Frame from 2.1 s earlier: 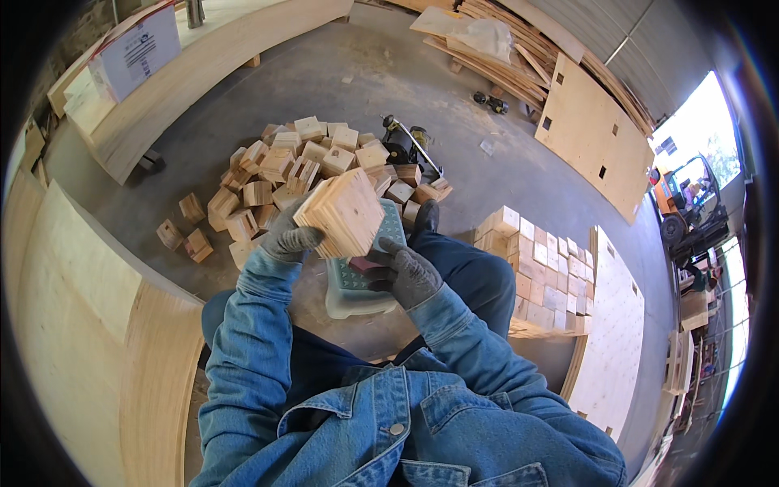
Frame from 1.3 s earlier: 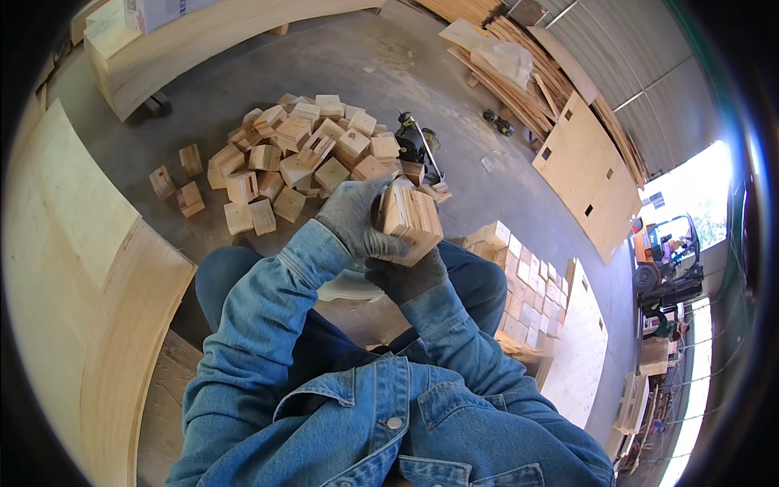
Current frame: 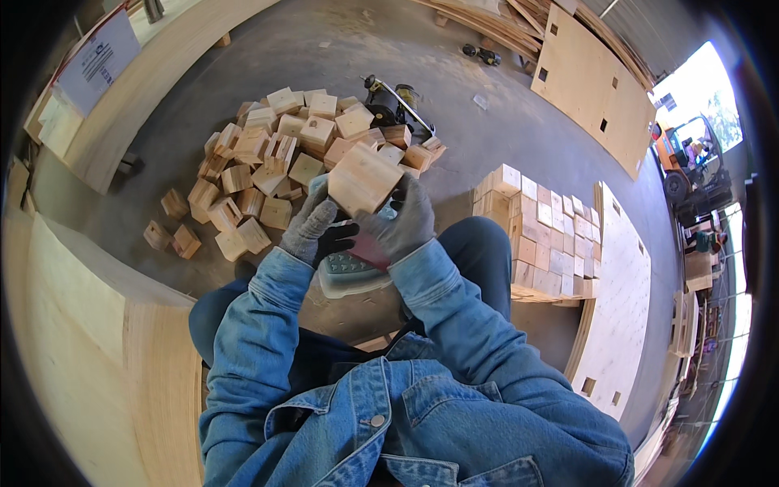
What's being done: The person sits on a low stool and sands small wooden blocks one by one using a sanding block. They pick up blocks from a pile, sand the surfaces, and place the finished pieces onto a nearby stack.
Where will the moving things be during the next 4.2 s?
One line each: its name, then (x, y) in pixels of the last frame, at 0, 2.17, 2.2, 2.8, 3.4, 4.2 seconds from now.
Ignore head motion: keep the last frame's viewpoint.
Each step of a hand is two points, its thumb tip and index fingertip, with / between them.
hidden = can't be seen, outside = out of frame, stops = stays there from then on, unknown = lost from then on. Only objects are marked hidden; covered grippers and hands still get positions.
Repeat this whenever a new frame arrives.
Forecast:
large pale wooden block: (364, 180) (505, 199) stops
left hand: (325, 205)/(332, 189) (189, 205)/(190, 203) (191, 205)/(191, 202) (210, 201)/(205, 198) (222, 205)/(216, 196) (236, 209)/(224, 180)
right hand: (359, 213)/(394, 169) (509, 205)/(500, 212) (509, 205)/(500, 212) (510, 205)/(502, 213) (479, 255)/(472, 259) (498, 154)/(496, 148)

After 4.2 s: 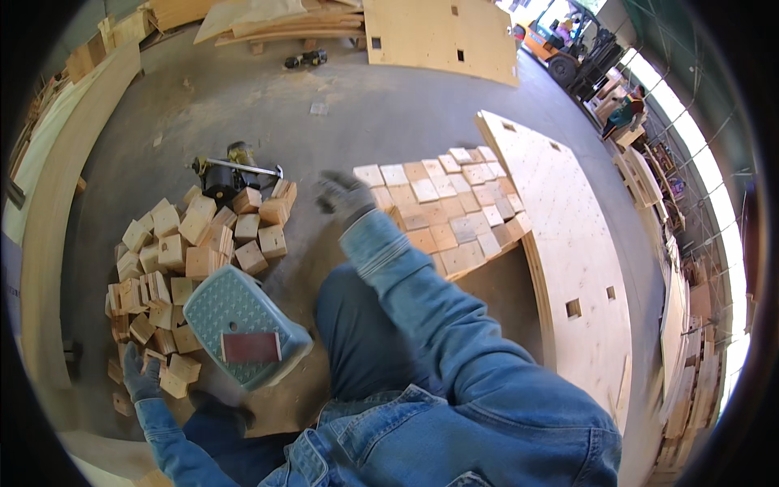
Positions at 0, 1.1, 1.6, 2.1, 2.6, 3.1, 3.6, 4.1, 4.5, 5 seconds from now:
left hand: (152, 361)/(130, 342) (163, 361)/(147, 352) (161, 361)/(145, 353) (150, 381)/(134, 378) (165, 382)/(146, 385) (198, 369)/(173, 376) (166, 368)/(150, 386) (163, 371)/(152, 374) (157, 367)/(153, 376) (187, 347)/(162, 343)
right hand: (320, 183)/(319, 176) (268, 268)/(274, 252) (272, 267)/(273, 250) (271, 263)/(269, 246) (271, 268)/(265, 247) (286, 269)/(274, 248) (287, 276)/(277, 248) (284, 277)/(275, 250) (292, 275)/(278, 252) (262, 299)/(252, 264)

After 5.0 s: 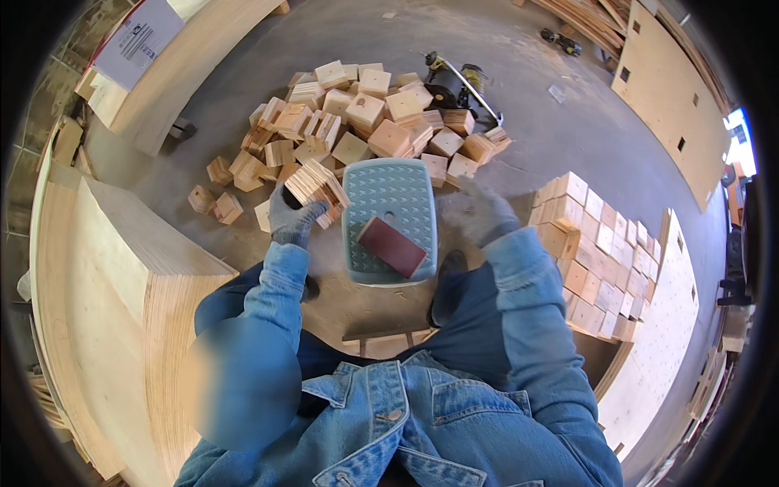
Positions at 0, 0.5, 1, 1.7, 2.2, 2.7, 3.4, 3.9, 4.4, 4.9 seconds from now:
dark red sanding block: (392, 246) (388, 242) (388, 239) (449, 229) (388, 253) (393, 247) (390, 254) (372, 199) (388, 248) (389, 250)
layered plywood block: (315, 190) (341, 250) (342, 246) (373, 232) (379, 230) (385, 224) (381, 225) (386, 233) (390, 223) (392, 220)
left hand: (325, 202)/(300, 181) (353, 257)/(322, 235) (358, 254)/(331, 233) (391, 252)/(360, 215) (402, 251)/(381, 216) (402, 245)/(376, 209) (402, 240)/(383, 215) stops
right hand: (445, 219)/(455, 182) (399, 267)/(403, 225) (389, 261)/(394, 212) (437, 246)/(468, 211) (394, 282)/(398, 238) (393, 271)/(400, 231) (393, 283)/(396, 241) (373, 224)/(377, 185) (391, 273)/(394, 233) (394, 274)/(397, 234)

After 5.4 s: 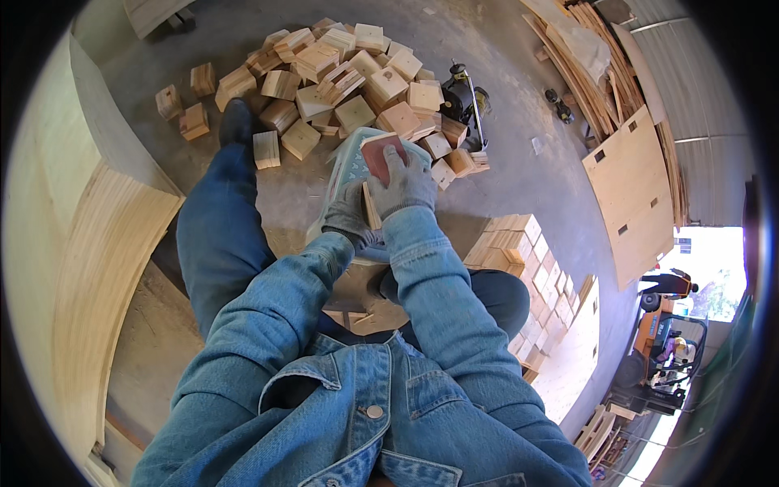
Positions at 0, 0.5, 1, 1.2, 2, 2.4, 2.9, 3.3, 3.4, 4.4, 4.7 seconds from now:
dark red sanding block: (387, 161) (391, 237) (391, 183) (391, 239) (397, 233) (407, 171) (395, 234) (408, 162) (409, 165) (416, 209) (406, 223)
right hand: (372, 185)/(389, 153) (379, 264)/(394, 228) (379, 206)/(397, 173) (378, 261)/(394, 227) (384, 259)/(402, 223) (396, 187)/(414, 158) (385, 259)/(400, 225) (395, 180)/(413, 151) (395, 182)/(414, 153) (399, 227)/(420, 195) (393, 244)/(411, 211)

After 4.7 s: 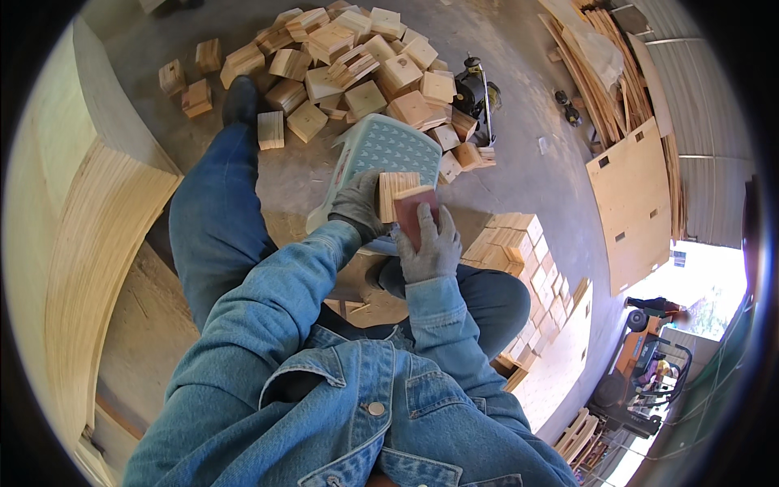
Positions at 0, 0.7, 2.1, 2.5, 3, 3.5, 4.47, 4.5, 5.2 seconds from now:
dark red sanding block: (417, 217) (401, 230) (408, 153) (404, 236) (410, 153) (401, 229) (395, 205) (395, 194) (392, 229)
layered plywood block: (397, 195) (401, 192) (390, 197) (400, 193) (392, 197) (397, 192) (383, 179) (385, 177) (381, 187)
left hand: (394, 217)/(381, 170) (399, 212)/(387, 172) (395, 212)/(384, 171) (389, 211)/(380, 172) (393, 210)/(384, 174) (392, 212)/(383, 177) (369, 179)/(374, 168) stops
right hand: (401, 237)/(424, 205) (389, 257)/(406, 220) (392, 171)/(414, 140) (392, 262)/(409, 226) (396, 172)/(417, 144) (387, 256)/(404, 221) (383, 234)/(399, 201) (383, 224)/(399, 192) (379, 257)/(395, 223)

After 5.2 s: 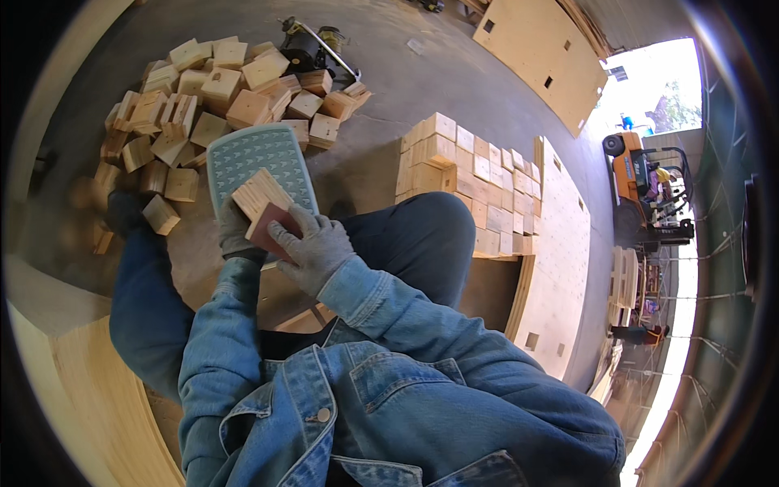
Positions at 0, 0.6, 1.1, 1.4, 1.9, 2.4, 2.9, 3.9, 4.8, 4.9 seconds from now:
dark red sanding block: (276, 234) (245, 174) (264, 195) (257, 151) (282, 211) (254, 165) (262, 203) (266, 181) (266, 203) (257, 186)
left hand: (248, 200)/(247, 188) (235, 193)/(242, 179) (235, 202)/(242, 187) (226, 197)/(242, 186) (277, 216)/(246, 190) (257, 199)/(248, 183) (230, 199)/(238, 187) (284, 213)/(255, 187) stops
right hand: (283, 265)/(275, 227) (247, 205)/(245, 165) (268, 227)/(264, 186) (252, 179)/(258, 142) (285, 246)/(281, 203) (252, 194)/(255, 155) (270, 236)/(265, 193) (271, 211)/(268, 170) (273, 233)/(266, 191) (261, 216)/(256, 175)

